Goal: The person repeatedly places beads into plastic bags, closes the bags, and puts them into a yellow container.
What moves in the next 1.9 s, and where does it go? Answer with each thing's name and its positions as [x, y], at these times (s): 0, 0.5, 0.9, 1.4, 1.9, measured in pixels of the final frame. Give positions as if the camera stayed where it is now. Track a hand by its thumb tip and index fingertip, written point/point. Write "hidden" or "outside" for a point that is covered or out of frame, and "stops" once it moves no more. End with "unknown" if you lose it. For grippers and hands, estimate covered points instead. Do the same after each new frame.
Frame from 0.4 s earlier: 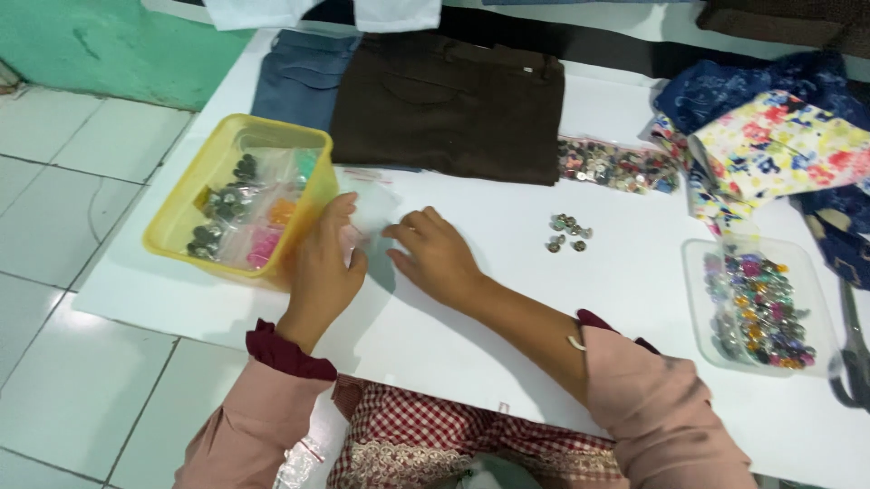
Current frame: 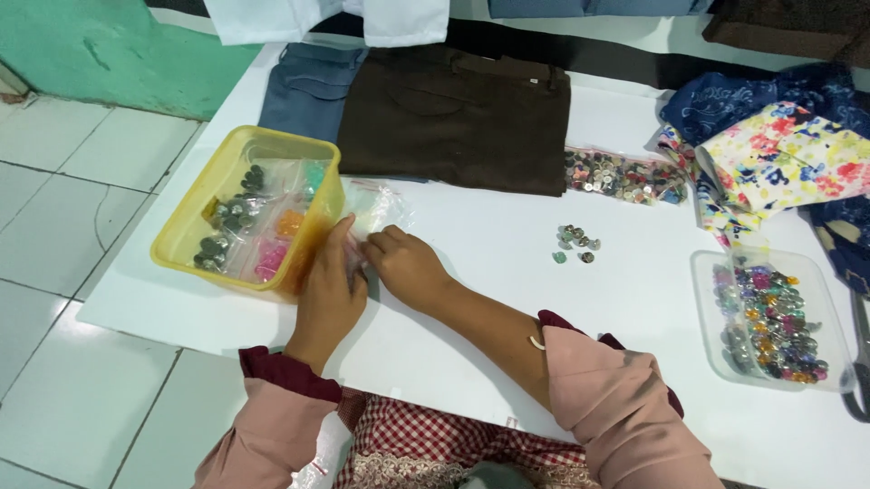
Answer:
small clear zip bag: hidden [356, 245] [409, 237] [545, 198] [561, 192]
left hand: [356, 273]/[349, 216] [355, 275]/[348, 220] [364, 269]/[372, 230] [551, 203]/[546, 193] [556, 199]/[548, 200]
right hand: [374, 257]/[370, 252] [377, 254]/[377, 251] [424, 235]/[428, 233] [564, 197]/[569, 194] [572, 193]/[582, 180]

